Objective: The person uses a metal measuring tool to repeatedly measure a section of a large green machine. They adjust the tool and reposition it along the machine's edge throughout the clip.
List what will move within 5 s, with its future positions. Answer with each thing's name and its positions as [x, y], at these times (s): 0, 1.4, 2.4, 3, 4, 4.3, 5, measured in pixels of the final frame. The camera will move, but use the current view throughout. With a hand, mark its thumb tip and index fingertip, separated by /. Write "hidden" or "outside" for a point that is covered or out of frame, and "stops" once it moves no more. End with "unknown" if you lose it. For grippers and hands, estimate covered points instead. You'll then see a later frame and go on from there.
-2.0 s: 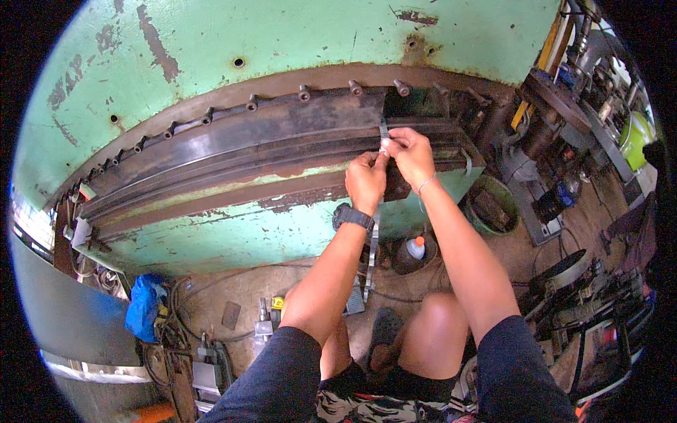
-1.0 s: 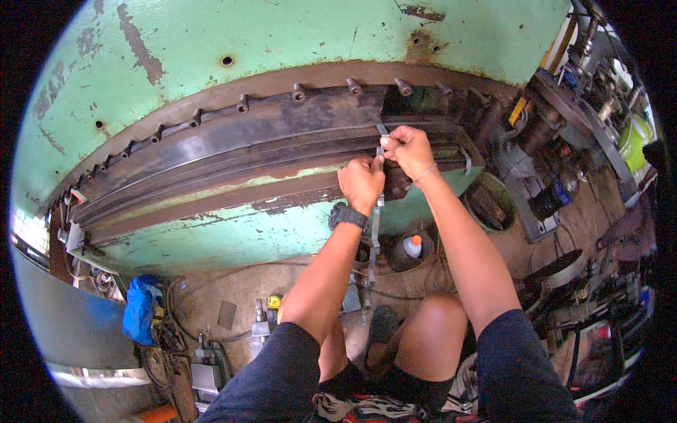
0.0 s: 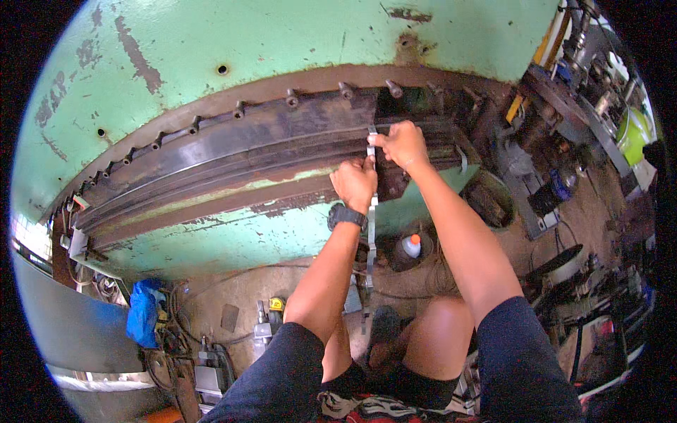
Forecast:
right hand: [367, 139]/[389, 149] [369, 133]/[384, 145] [360, 136]/[376, 140] stops

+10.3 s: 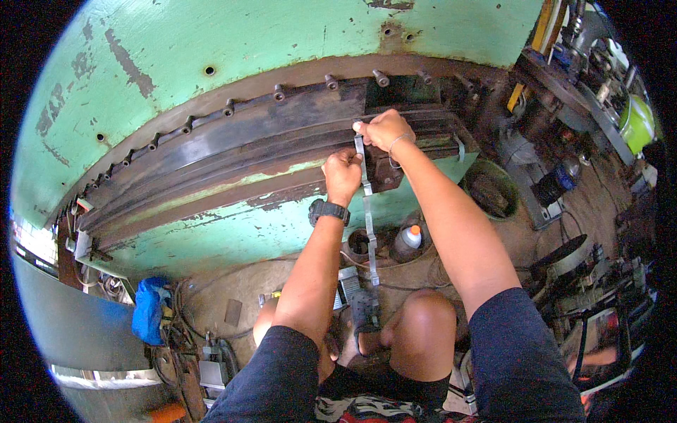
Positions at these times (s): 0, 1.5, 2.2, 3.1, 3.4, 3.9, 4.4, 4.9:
long narrow bent metal strip: [368, 211] [379, 204] [396, 198] [375, 173] [387, 161] [376, 177] [395, 184] [401, 188]
left hand: [358, 154]/[356, 155] [369, 152]/[367, 151] [380, 142]/[374, 132] [361, 157]/[357, 144] [352, 215]/[350, 209] [316, 230]/[317, 219] [330, 228]/[331, 216] [379, 170]/[368, 155]
right hand: [354, 128]/[367, 139] [365, 124]/[372, 132] [390, 113]/[390, 123] [355, 114]/[371, 112] [385, 111]/[402, 122] [388, 114]/[391, 119] [391, 146]/[390, 154] [396, 166]/[396, 177]

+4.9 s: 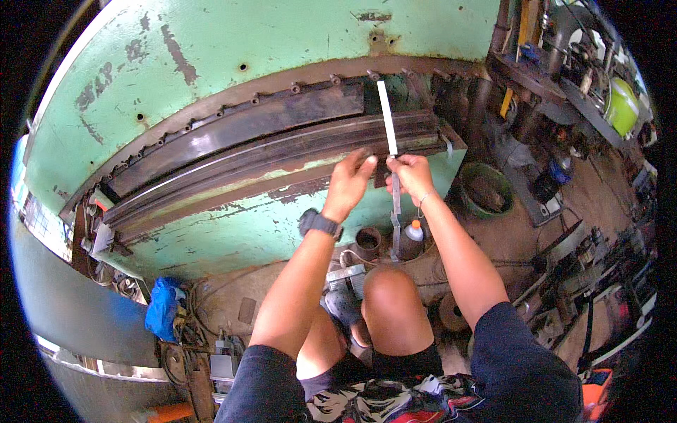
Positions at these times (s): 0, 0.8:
long narrow bent metal strip: [395, 178] [380, 187]
left hand: [374, 159]/[366, 150] [371, 155]/[375, 160]
right hand: [389, 159]/[390, 168] [394, 211]/[393, 218]

